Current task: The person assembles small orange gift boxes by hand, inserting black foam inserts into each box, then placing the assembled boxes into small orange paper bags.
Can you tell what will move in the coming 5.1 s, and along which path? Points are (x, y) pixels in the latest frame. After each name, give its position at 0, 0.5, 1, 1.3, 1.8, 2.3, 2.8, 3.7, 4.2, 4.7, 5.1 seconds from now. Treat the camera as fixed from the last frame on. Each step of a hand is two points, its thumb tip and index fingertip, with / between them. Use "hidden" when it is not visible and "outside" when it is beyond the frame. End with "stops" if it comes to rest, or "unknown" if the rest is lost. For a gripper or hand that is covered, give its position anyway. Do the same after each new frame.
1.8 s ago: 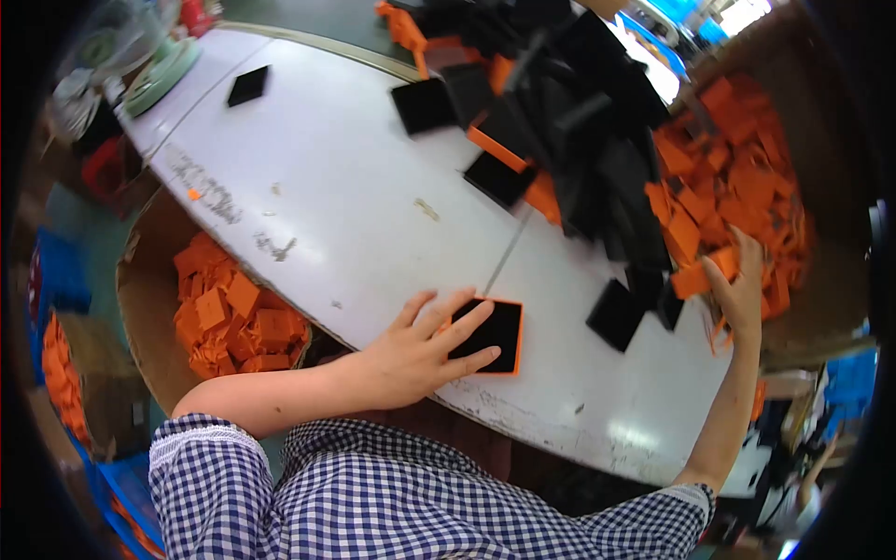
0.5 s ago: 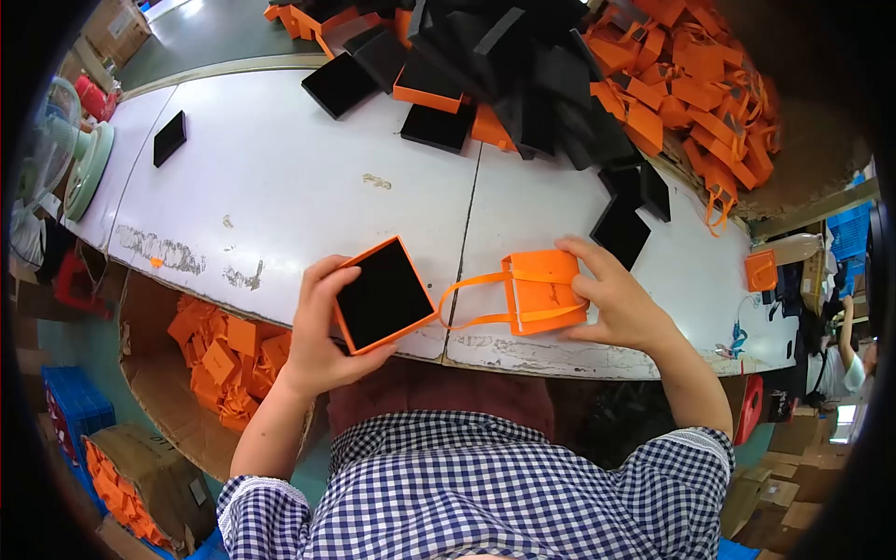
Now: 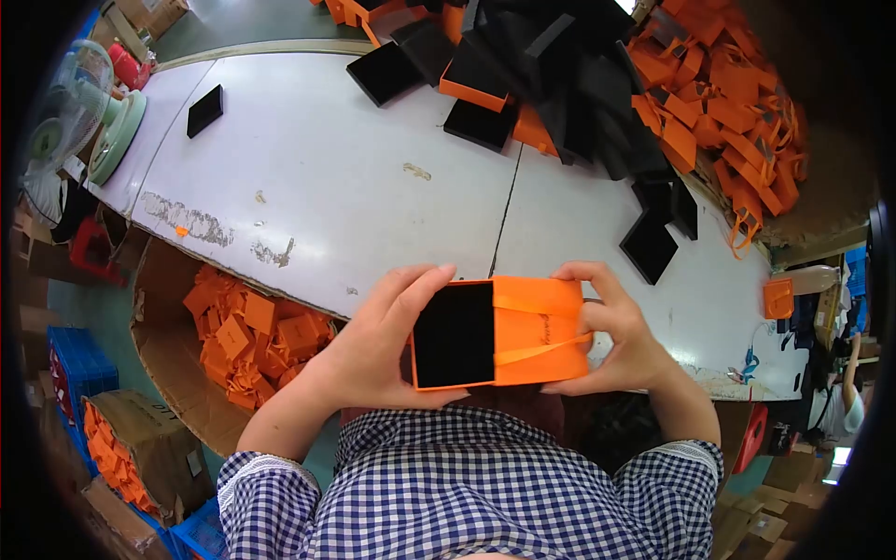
orange bag sleeve with handles: (539, 330) (265, 336) hidden hidden hidden hidden hidden hidden hidden hidden hidden
orange box tray: (475, 87) (475, 87) (483, 94) (445, 217) (457, 283) (481, 291) (494, 285) (448, 275) (432, 289) (439, 294) (479, 337)
black foam insert: hidden hidden hidden (453, 195) (586, 212) (530, 261) (494, 285) (446, 275) (431, 289) (438, 294) (479, 337)
orange bag sleeve with handles: hidden hidden hidden hidden hidden hidden (687, 145) (647, 265) (582, 313) (587, 317) (564, 335)
black foam insert: hidden hidden hidden (477, 182) (568, 208) stops
left hand: (452, 400)/(451, 269) (304, 366)/(250, 236) (498, 104)/(460, 45) (434, 239)/(430, 149) (438, 327)/(425, 223) (463, 338)/(453, 222) (486, 350)/(519, 290) (442, 325)/(464, 302) (424, 326)/(422, 251) (437, 351)/(419, 233) (463, 389)/(472, 246)
right hand: (549, 389)/(585, 346) (478, 235)/(486, 182) (511, 159)/(518, 114) (504, 171)/(515, 147) (577, 247)/(587, 221) (535, 317)/(541, 237) (679, 179)/(703, 155) (677, 244)/(654, 229) (543, 302)/(544, 283) (593, 356)/(620, 331) (570, 385)/(606, 339)

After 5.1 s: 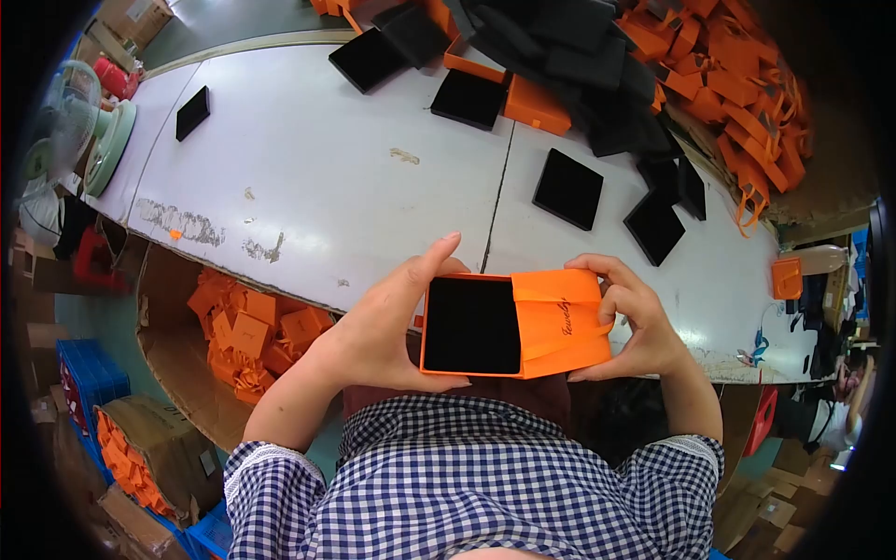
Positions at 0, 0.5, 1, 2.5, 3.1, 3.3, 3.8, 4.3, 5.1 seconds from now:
orange bag sleeve with handles: (563, 322) (310, 338) hidden hidden hidden hidden hidden hidden hidden
orange box tray: (475, 64) (475, 64) (474, 80) (524, 282) (522, 282) (510, 274) (462, 277) (432, 272) (486, 327)
black foam insert: (567, 189) (567, 189) (559, 190) (519, 283) (516, 282) (505, 274) (459, 277) (430, 272) (482, 326)
orange bag sleeve with handles: hidden hidden hidden (754, 185) (753, 227) (616, 304) (591, 291) (579, 297) (568, 320)
left hand: (459, 381)/(460, 231) (327, 403)/(279, 264) (495, 99)/(471, 54) (484, 324)/(502, 250) (491, 330)/(516, 297) (484, 328)/(513, 295) (441, 320)/(458, 244) (443, 340)/(424, 265) (476, 385)/(493, 299)
right hand: (572, 374)/(609, 324) (511, 342)/(521, 238) (537, 221)/(561, 170) (739, 190)/(771, 187) (744, 234)/(755, 197) (600, 333)/(593, 284) (575, 345)/(598, 281) (548, 257)/(549, 242) (578, 377)/(611, 326)

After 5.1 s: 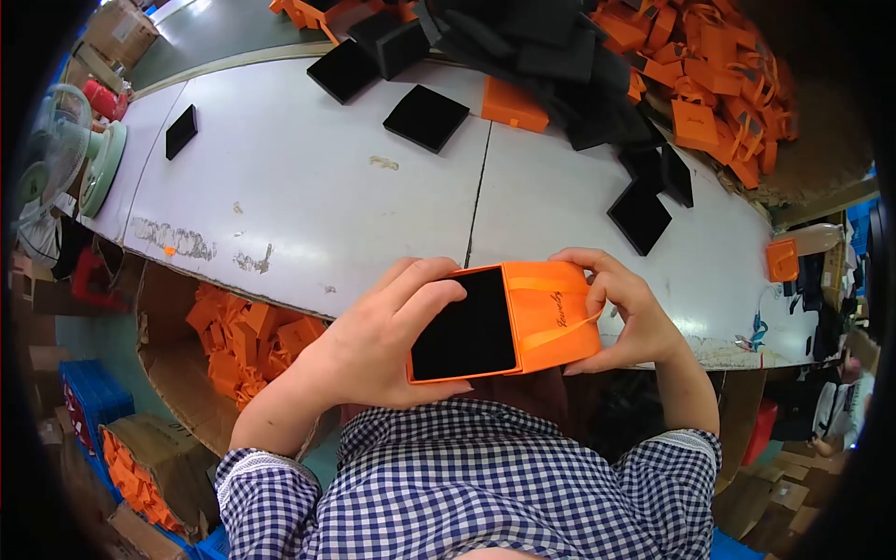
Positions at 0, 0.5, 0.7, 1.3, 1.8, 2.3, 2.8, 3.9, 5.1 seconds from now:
orange bag sleeve with handles: (552, 314) (436, 343) (238, 342) hidden hidden hidden hidden hidden hidden
orange box tray: hidden hidden hidden hidden hidden outside outside (398, 264) (478, 270)
black foam insert: (426, 118) (426, 118) (426, 118) (426, 118) (426, 118) (426, 118) (426, 118) (432, 144) (471, 273)
orange box tray: hidden hidden hidden hidden hidden (334, 32) (270, 130) stops
orange box tray: hidden hidden hidden hidden hidden (278, 74) (241, 84) stops
pile of black foam inserts: (532, 56) (532, 56) (532, 56) outside outside (527, 14) (530, 37) (565, 60) (565, 60)
left hand: (461, 383)/(470, 296) (456, 406)/(429, 272) (270, 398)/(218, 291) outside/(240, 23) outside outside (350, 1)/outside (388, 309)/(378, 273) (450, 320)/(474, 247)
right hand: (566, 371)/(595, 317) (462, 397)/(462, 327) (442, 317)/(423, 212) outside outside outside outside (446, 183)/(456, 129) (488, 319)/(487, 283)

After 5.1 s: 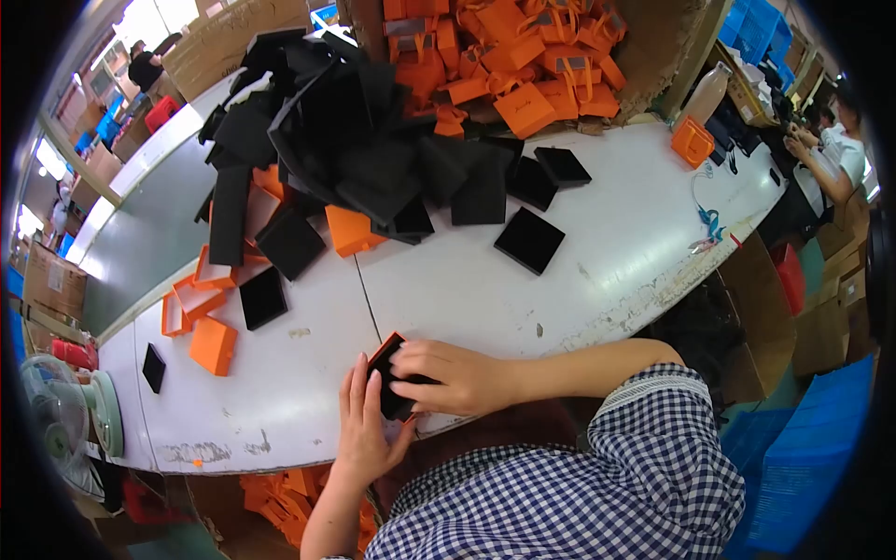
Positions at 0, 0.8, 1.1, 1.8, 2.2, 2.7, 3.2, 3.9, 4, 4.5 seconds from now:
orange box tray: (398, 377) (353, 367) (348, 367) (348, 367) (348, 367) (348, 367) (344, 369) (316, 401) (316, 410) (330, 424)
black foam insert: (396, 379) (351, 367) (344, 367) (344, 367) (344, 367) (344, 367) (345, 370) (315, 402) (315, 411) (328, 425)
orange bag sleeve with handles: hidden hidden hidden hidden hidden (635, 147) (491, 361) (421, 378) (427, 374) (405, 384)
large cardboard carton of orange bags: (525, 56) (525, 56) (494, 10) (550, 22) (534, 29) (533, 56) stops
left hand: (405, 420)/(375, 369) (356, 414)/(345, 382) (313, 19)/outside outside outside (330, 125)/(331, 46) (388, 411)/(359, 372) (334, 434)/(315, 408) (335, 438)/(313, 416) (349, 451)/(302, 414)
right hand: (419, 410)/(398, 388) (558, 224)/(570, 175) (642, 103)/(663, 101) (646, 106)/(647, 111) (648, 107)/(648, 110) (644, 170)/(654, 147) (503, 342)/(460, 347) (449, 385)/(394, 337) (410, 388)/(378, 351) (461, 387)/(445, 364)

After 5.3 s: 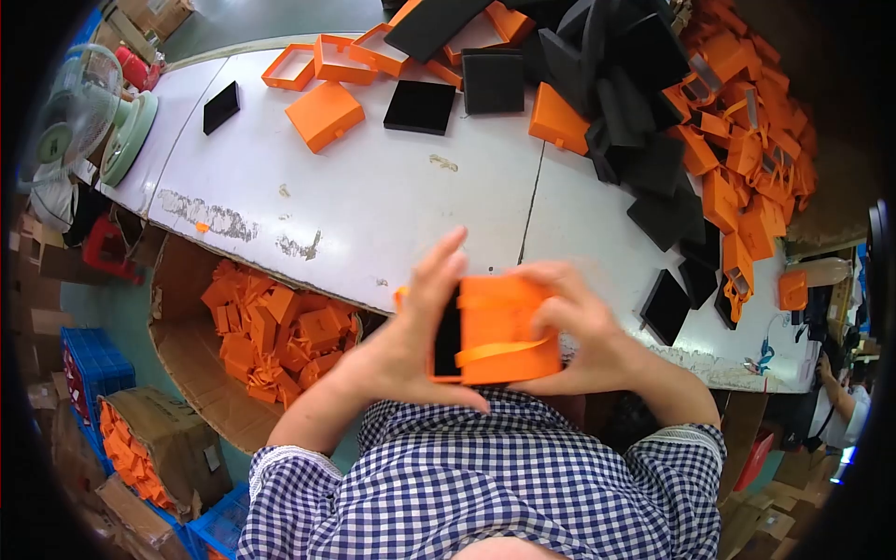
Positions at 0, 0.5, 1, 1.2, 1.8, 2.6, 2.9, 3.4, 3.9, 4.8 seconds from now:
orange bag sleeve with handles: (508, 329) (261, 333) hidden hidden hidden hidden hidden hidden hidden hidden
orange box tray: (325, 116) (325, 116) (424, 234) (509, 291) (519, 292) (473, 266) (464, 261) (445, 265) (464, 275) hidden
black foam insert: (665, 307) (665, 306) (623, 281) (533, 293) (512, 291) (470, 266) (460, 261) (443, 265) (462, 276) hidden
orange bag sleeve with handles: (736, 260) (736, 260) (736, 260) (736, 260) (736, 260) (597, 256) (593, 272) (577, 263) (583, 266) (262, 339)
left hand: (486, 403)/(471, 252) (317, 271)/(268, 169) (409, 273)/(398, 160) (497, 339)/(483, 211) (486, 326)/(526, 306) (448, 314)/(457, 297) (454, 300)/(457, 262) (440, 302)/(434, 227) (460, 332)/(434, 204) (295, 296)/(251, 179)
right hand: (522, 380)/(542, 337) (650, 350)/(680, 299) (613, 332)/(635, 269) (533, 338)/(535, 277) (743, 275)/(774, 267) (582, 285)/(622, 238) (586, 260)/(624, 246) (553, 238)/(552, 232) (591, 314)/(622, 282) (653, 253)/(684, 197)

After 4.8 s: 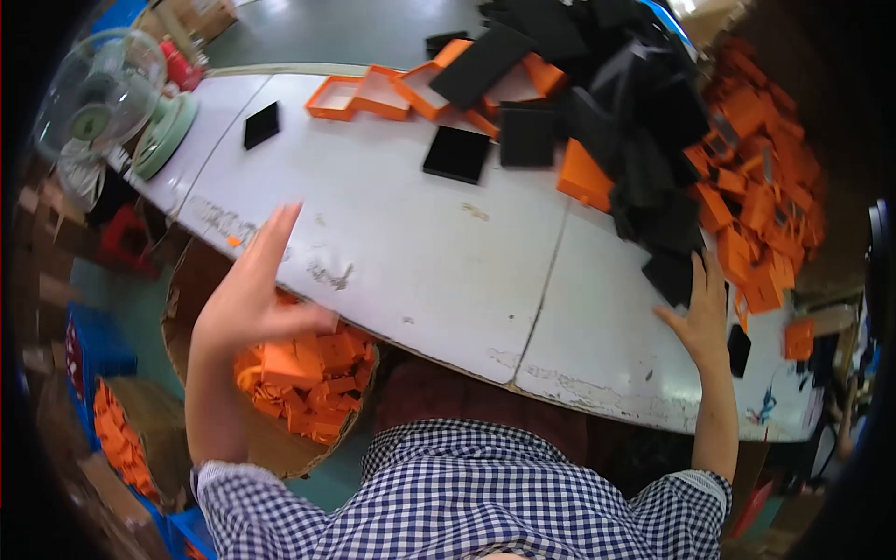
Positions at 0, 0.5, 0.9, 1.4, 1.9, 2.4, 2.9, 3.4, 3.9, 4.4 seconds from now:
orange box tray: (335, 98) (329, 106) (350, 127) (466, 316) (537, 335) (517, 321) (492, 308) (352, 279) (348, 282) (428, 341)
black foam insert: (672, 276) (619, 293) (579, 256) (581, 309) (529, 334) (507, 319) (487, 307) (352, 278) (349, 281) (430, 340)
orange bag sleeve with handles: (762, 287) (762, 287) (762, 287) (762, 287) (762, 287) (764, 289) (695, 282) (492, 318) (499, 307) (514, 331)
left hand: (328, 324)/(294, 207) (352, 146)/(326, 123) (372, 162)/(368, 114) (441, 351)/(474, 300) (508, 369)/(516, 302) (493, 359)/(508, 344) (483, 344)/(490, 284) (353, 314)/(339, 250) (364, 319)/(313, 234) (430, 390)/(409, 263)
right hand: (663, 308)/(696, 255) (636, 311)/(639, 287) (587, 274)/(592, 260) (597, 300)/(602, 274) (538, 344)/(549, 333) (761, 307)/(792, 296) (717, 295)/(724, 267) (485, 316)/(493, 294) (508, 310)/(527, 295) (536, 381)/(560, 331)

